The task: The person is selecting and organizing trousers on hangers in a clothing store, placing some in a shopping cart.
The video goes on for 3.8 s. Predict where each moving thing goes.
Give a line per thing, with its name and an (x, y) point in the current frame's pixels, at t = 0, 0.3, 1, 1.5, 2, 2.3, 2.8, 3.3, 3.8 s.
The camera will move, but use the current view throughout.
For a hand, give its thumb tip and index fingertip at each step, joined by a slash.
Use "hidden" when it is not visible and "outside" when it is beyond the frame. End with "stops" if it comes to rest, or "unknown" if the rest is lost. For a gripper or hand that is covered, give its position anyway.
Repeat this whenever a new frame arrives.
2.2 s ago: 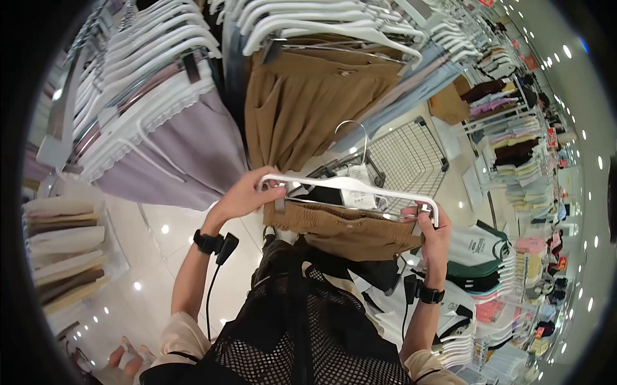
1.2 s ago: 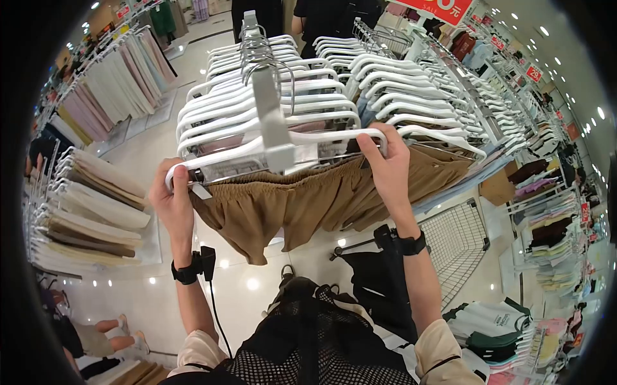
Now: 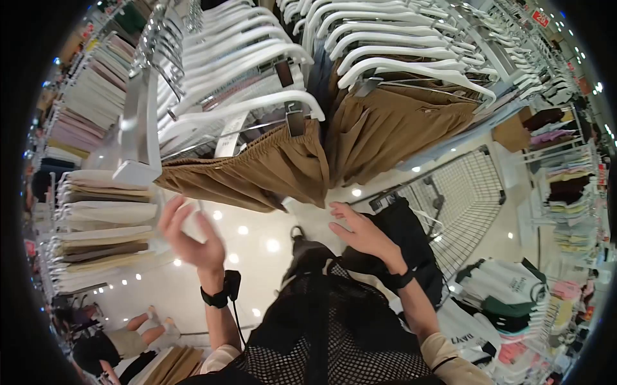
brown shorts on white hanger: (253, 171) (270, 173) (263, 188) (248, 179) (251, 184) (263, 188) (264, 187) (269, 192) (277, 177)
left hand: (196, 212)/(185, 203) (249, 176)/(228, 145) (241, 202)/(231, 173) (239, 196)/(224, 175) (227, 207)/(217, 183) (224, 207)/(217, 191) (228, 225)/(228, 211) (228, 208)/(222, 192) (306, 246)/(326, 250)
right hand: (332, 227)/(333, 206) (353, 236)/(350, 222) (324, 241)/(321, 229) (245, 215)/(239, 190) (236, 197)/(245, 164) (240, 194)/(240, 184) (248, 213)/(233, 192) (265, 203)/(249, 180) (403, 252)/(402, 241)

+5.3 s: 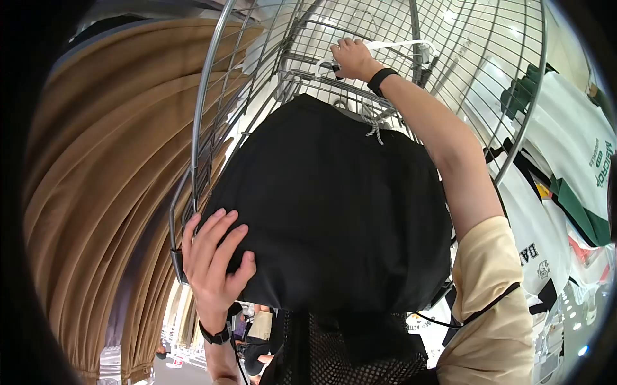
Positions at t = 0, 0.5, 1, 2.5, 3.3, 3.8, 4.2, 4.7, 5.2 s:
black drawstring shorts: (333, 212) (333, 212) (333, 212) (418, 282) outside outside outside outside outside
white clip hanger: (378, 46) (370, 52) (445, 106) (471, 291) outside outside outside outside outside
left hand: (241, 250)/(238, 229) (241, 252)/(239, 233) (258, 268)/(259, 239) (405, 200)/(405, 169) outside outside outside stops
right hand: (341, 65)/(339, 51) (325, 56)/(332, 39) (427, 164)/(475, 130) (465, 299)/(469, 295) outside outside outside outside outside

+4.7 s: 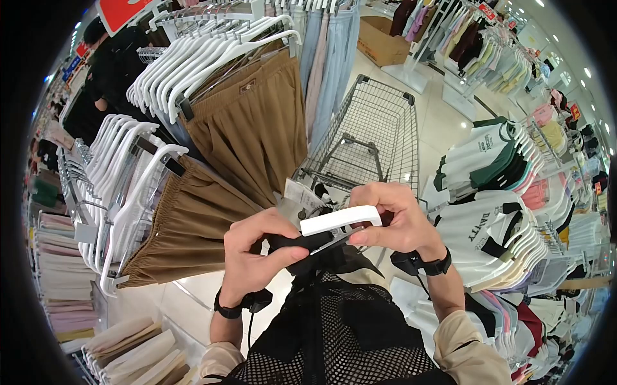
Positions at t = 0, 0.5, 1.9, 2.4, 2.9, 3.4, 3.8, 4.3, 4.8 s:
black drawstring shorts: (318, 252) (326, 245) (292, 239) (274, 255) (275, 250) (283, 268) (276, 278) (252, 286) (254, 288)
white clip hanger: (342, 219) (342, 200) (327, 196) (269, 208) (252, 225) (249, 247) (241, 258) (217, 268) (225, 274)
left hand: (306, 253)/(293, 237) (315, 240)/(296, 227) (261, 240)/(232, 219) (179, 274)/(192, 258) (181, 283)/(200, 273) (207, 298)/(215, 284) (209, 307)/(216, 291) (186, 318)/(197, 301) (230, 312)/(230, 299)
right hand: (347, 241)/(358, 226) (350, 228)/(352, 210) (293, 188)/(279, 183) (333, 198)/(324, 196) (360, 200)/(352, 194) (345, 226)/(343, 227) (332, 234)/(328, 235) (294, 244)/(293, 240) (261, 279)/(256, 272)

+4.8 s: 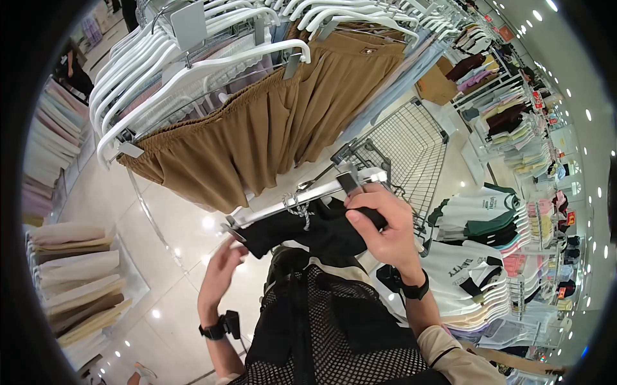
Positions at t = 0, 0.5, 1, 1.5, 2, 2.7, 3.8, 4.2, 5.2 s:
black drawstring shorts: (308, 229) (299, 262) (313, 249) (325, 238) (331, 232) (327, 233) (325, 223) (315, 226) (358, 219)
white clip hanger: (304, 197) (317, 209) (331, 202) (327, 189) (313, 187) (332, 188) (304, 180) (288, 181) (361, 159)
left hand: (238, 252)/(238, 238) (309, 238)/(318, 191) (315, 221)/(321, 204) (313, 215)/(308, 201) (298, 205)/(294, 201) (325, 215)/(319, 201) (297, 240)/(287, 225) (307, 205)/(295, 201) (265, 275)/(256, 255)
right hand: (349, 216)/(352, 207) (326, 252)/(322, 240) (336, 249)/(332, 235) (339, 240)/(335, 230) (344, 224)/(354, 207) (331, 205)/(349, 189) (374, 167)/(360, 182) (366, 188)/(348, 197) (450, 199)/(426, 199)

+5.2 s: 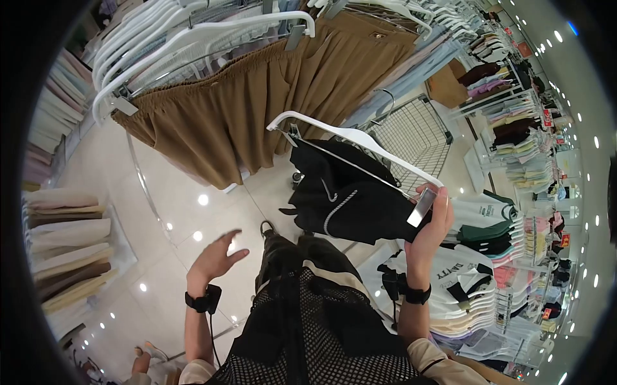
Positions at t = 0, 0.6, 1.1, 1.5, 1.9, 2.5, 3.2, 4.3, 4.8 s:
black drawstring shorts: (347, 200) (401, 255) (362, 243) (313, 204) (343, 176) (422, 174) (469, 175) (483, 185) (475, 182)
white clip hanger: (357, 138) (389, 224) (359, 197) (332, 155) (367, 141) (452, 147) (485, 157) (489, 166) (479, 158)
left hand: (247, 251)/(240, 230) (284, 260)/(274, 225) (241, 233)/(217, 231) (244, 167)/(231, 135) (278, 147)/(279, 139) (424, 160)/(426, 146) (457, 154)/(458, 143) (482, 158)/(482, 148) (468, 173)/(469, 138)
right hand: (447, 190)/(421, 188) (489, 237)/(456, 227) (431, 194)/(431, 183) (383, 186)/(391, 191) (409, 183)/(416, 195) (438, 207)/(442, 197) (486, 168)/(481, 170) (492, 177)/(487, 172) (488, 169)/(480, 167)

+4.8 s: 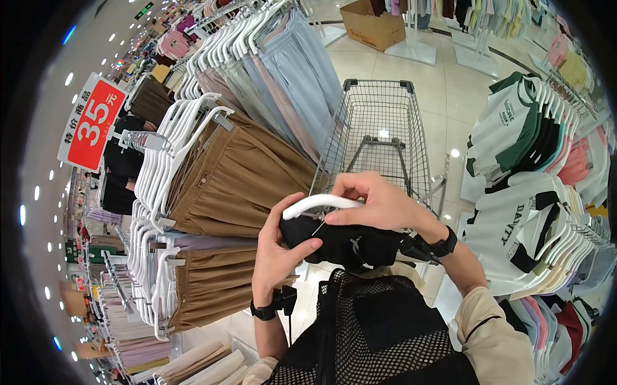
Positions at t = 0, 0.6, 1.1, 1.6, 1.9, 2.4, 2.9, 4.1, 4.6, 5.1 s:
black drawstring shorts: (339, 241) (312, 237) (272, 244) (220, 300) (199, 316) (195, 309) (188, 300) (224, 281) stops
white clip hanger: (325, 202) (317, 186) (251, 206) (187, 289) (166, 306) (167, 301) (156, 294) hidden hidden hidden
wire shopping cart: (378, 144) (378, 144) (378, 144) (378, 144) (378, 144) (378, 144) (378, 144) (385, 166) (394, 168) (396, 147)
left hand: (322, 241)/(299, 194) (268, 221)/(258, 216) (207, 258)/(202, 252) (192, 331)/(185, 328) (180, 348)/(179, 345) (173, 334)/(175, 329) (165, 327)/(166, 320) (339, 264)/(338, 253) (353, 267)/(354, 259) (347, 217)/(347, 211)
right hand: (329, 222)/(336, 211) (377, 190)/(380, 182) (301, 193)/(314, 184) (195, 266)/(193, 249) (165, 281)/(159, 271) (169, 273)/(161, 266) (154, 267)/(143, 254) (396, 255)/(405, 266) (413, 260)/(420, 270) (396, 226)/(415, 235)

